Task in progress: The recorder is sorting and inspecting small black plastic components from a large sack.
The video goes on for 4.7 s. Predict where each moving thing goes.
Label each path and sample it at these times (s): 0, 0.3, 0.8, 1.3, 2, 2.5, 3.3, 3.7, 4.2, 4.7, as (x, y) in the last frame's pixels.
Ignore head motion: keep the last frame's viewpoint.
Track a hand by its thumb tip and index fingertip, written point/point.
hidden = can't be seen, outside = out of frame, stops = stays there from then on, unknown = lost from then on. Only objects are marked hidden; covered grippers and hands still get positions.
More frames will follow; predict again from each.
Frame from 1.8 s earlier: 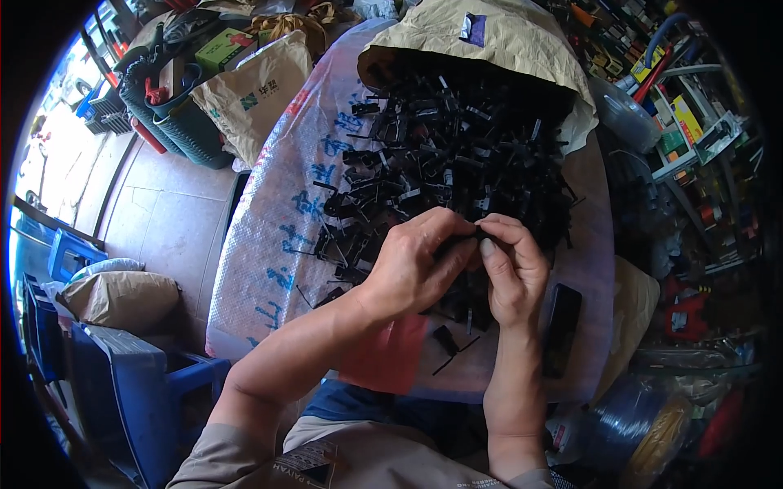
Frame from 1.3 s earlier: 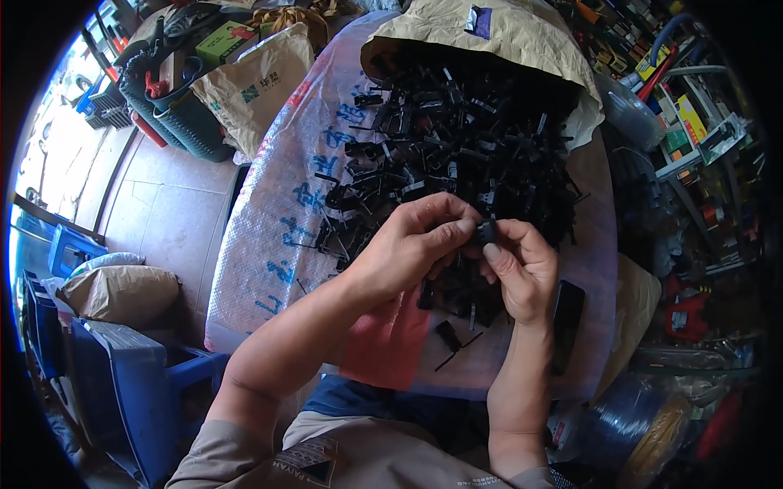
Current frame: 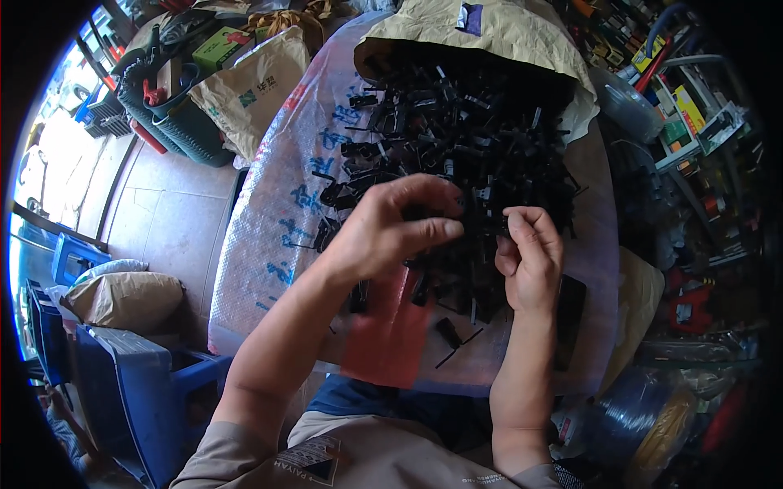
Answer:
small black plastic clip: (486, 224) (473, 234) (468, 225) (479, 224) (456, 219) hidden hidden hidden hidden hidden
small black plastic clip: hidden hidden hidden hidden hidden (451, 260) (489, 208) (492, 207) (505, 215) (503, 219)
handful of black plastic clips: (418, 213) hidden hidden hidden (421, 214) (369, 203) hidden hidden hidden hidden
left hand: (461, 228)/(460, 199) (473, 252)/(474, 217) (467, 236)/(464, 226) (467, 216)/(470, 216) (449, 221)/(457, 201) (376, 157)/(385, 155) (478, 227)/(474, 216) (484, 222)/(488, 215) (496, 231)/(494, 223) (487, 228)/(488, 237)
right hand: (517, 215)/(509, 215) (504, 217)/(491, 224) (481, 233)/(481, 219) (488, 233)/(484, 223) (458, 244)/(459, 238) (452, 274)/(458, 247) (501, 216)/(496, 203) (507, 213)/(499, 204) (514, 216)/(509, 206) (529, 231)/(520, 208)

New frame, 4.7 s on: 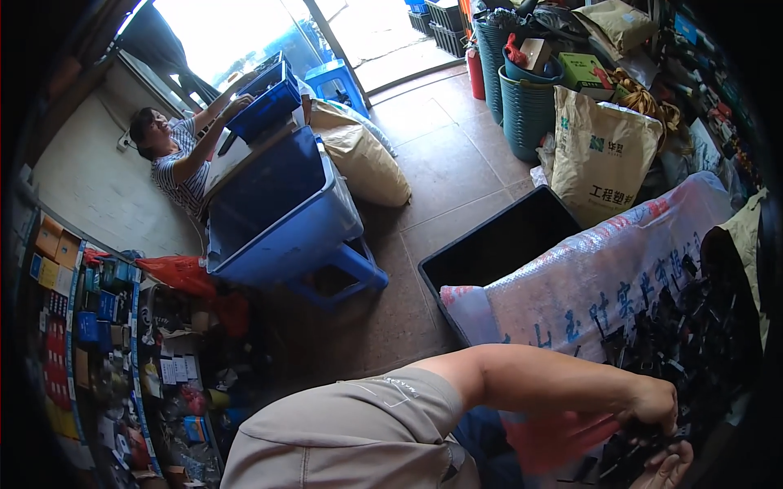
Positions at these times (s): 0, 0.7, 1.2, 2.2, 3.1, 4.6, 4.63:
small black plastic clip: hidden hidden hidden hidden (593, 401) (674, 420) (674, 420)
left hand: (668, 432)/(663, 437) (655, 442)/(655, 433) (647, 447)/(645, 432) (649, 147)/(655, 153) (587, 388)/(593, 388) (664, 425)/(673, 415) (667, 421)/(672, 415)
right hand: (676, 456)/(684, 438) (667, 442)/(663, 441) (659, 448)/(663, 436) (685, 436)/(688, 423) (601, 414)/(611, 401) (667, 435)/(681, 419) (667, 436)/(682, 419)

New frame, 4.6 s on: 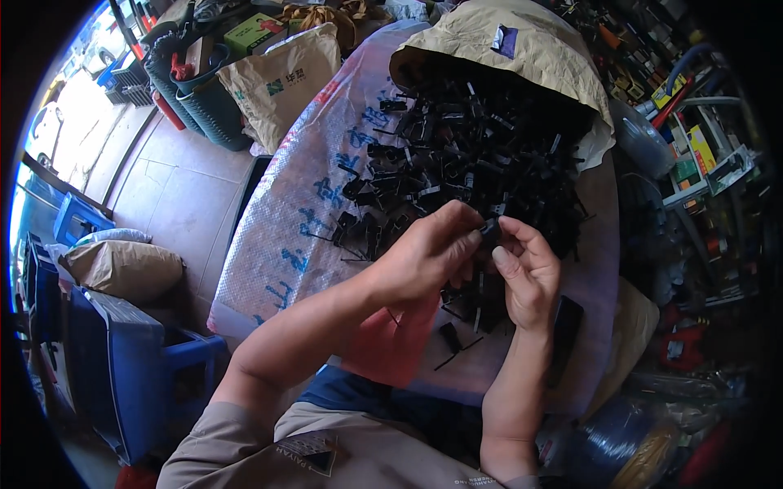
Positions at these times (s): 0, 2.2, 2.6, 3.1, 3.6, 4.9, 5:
left hand: (478, 239)/(482, 229) (480, 256)/(476, 221) (477, 246)/(480, 232) (485, 257)/(479, 249) (480, 256)/(485, 235) (485, 256)/(480, 230) (488, 259)/(482, 229)
right hand: (500, 247)/(501, 221) (518, 238)/(508, 224) (498, 241)/(492, 224) (502, 249)/(498, 235) (494, 254)/(488, 252) (518, 239)/(509, 229) (517, 238)/(506, 228)

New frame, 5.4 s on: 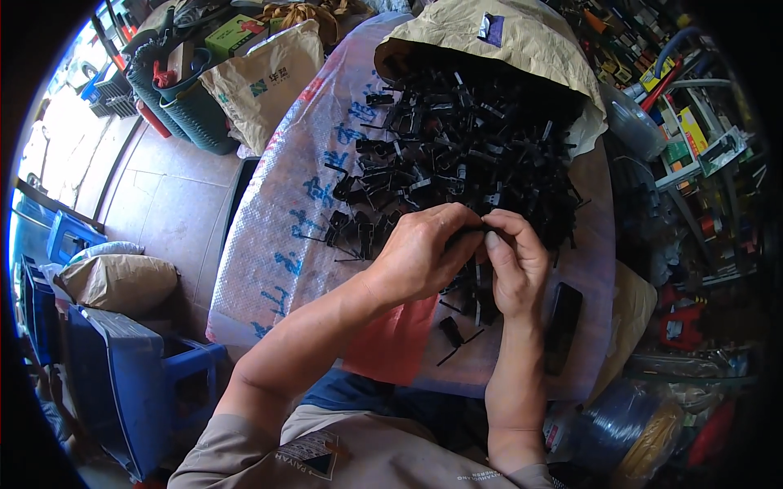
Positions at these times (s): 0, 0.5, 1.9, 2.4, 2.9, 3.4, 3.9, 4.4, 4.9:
small black plastic clip: hidden hidden (489, 239) (489, 238) (482, 232) (487, 242) (468, 244) hidden hidden
handful of black plastic clips: hidden hidden hidden hidden hidden hidden hidden (424, 236) (436, 257)
left hand: (476, 239)/(477, 227) (477, 226)/(477, 227) (463, 240)/(472, 209) (477, 250)/(483, 225) (473, 238)/(474, 231) (471, 241)/(474, 240) (468, 256)/(469, 236) (442, 193)/(456, 198) (463, 229)/(468, 219)
right hand: (491, 236)/(487, 220) (495, 245)/(492, 233) (520, 224)/(515, 226) (511, 221)/(498, 239) (487, 238)/(489, 225) (486, 252)/(489, 251) (479, 257)/(476, 253) (506, 254)/(509, 237) (483, 250)/(486, 244)

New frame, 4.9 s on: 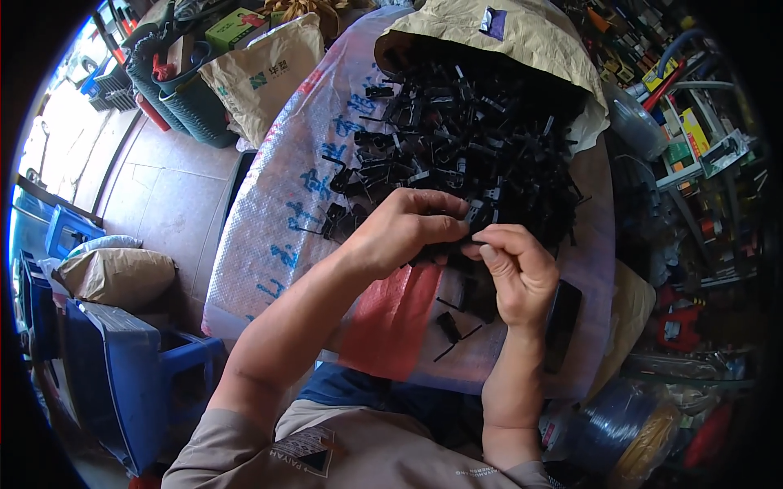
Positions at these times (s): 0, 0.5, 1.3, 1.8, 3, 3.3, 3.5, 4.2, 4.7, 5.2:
handful of black plastic clips: (434, 251) (451, 237) (426, 242) (425, 258) (443, 218) (413, 193) (346, 156) hidden hidden hidden
small black plastic clip: (472, 232) (486, 236) (461, 203) (480, 231) (485, 220) hidden hidden hidden hidden hidden
black plastic clip with thin stem: (448, 326) (448, 326) (448, 326) (448, 326) (448, 326) (456, 301) (462, 282) (481, 216) (487, 209) (482, 220)
left hand: (461, 222)/(467, 213) (475, 251)/(474, 228) (453, 201)/(476, 210) (461, 230)/(467, 244) (479, 227)/(481, 219) (409, 147)/(424, 146) (333, 109)/(350, 101) (472, 253)/(474, 206) (481, 228)/(484, 198) (476, 228)/(471, 222)
right hand: (482, 245)/(485, 238) (491, 245)/(489, 248) (483, 246)/(488, 222) (489, 244)/(497, 217) (495, 232)/(496, 227) (448, 317)/(465, 300) (439, 325)/(442, 304) (508, 192)/(491, 207) (505, 218)/(491, 203) (493, 227)/(486, 213)

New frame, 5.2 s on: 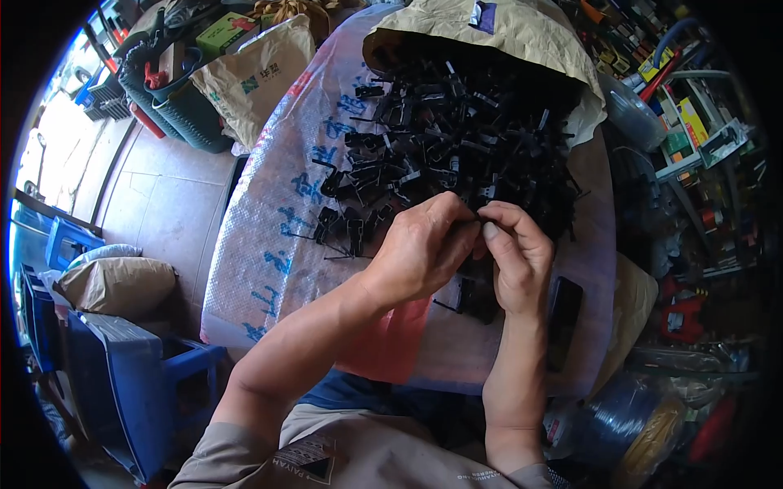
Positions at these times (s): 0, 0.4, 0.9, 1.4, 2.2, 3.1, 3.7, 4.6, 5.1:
black plastic clip with thin stem: (480, 220) (487, 223) (480, 231) (454, 207) hidden hidden hidden hidden hidden
small black plastic clip: hidden hidden hidden (466, 280) (485, 235) (479, 227) (488, 232) (433, 180) hidden
left hand: (473, 230)/(467, 224) (476, 219)/(471, 220) (473, 245)/(476, 220) (444, 213)/(458, 197) (483, 263)/(488, 208) (473, 239)/(464, 231) (475, 238)/(479, 225) (423, 181)/(434, 170) (411, 182)/(411, 181)
right hand: (491, 227)/(483, 213) (495, 233)/(490, 211) (490, 237)/(485, 237) (461, 282)/(477, 268) (516, 217)/(510, 227) (489, 234)/(487, 218) (490, 243)/(490, 237) (458, 240)/(469, 223) (455, 238)/(454, 222)

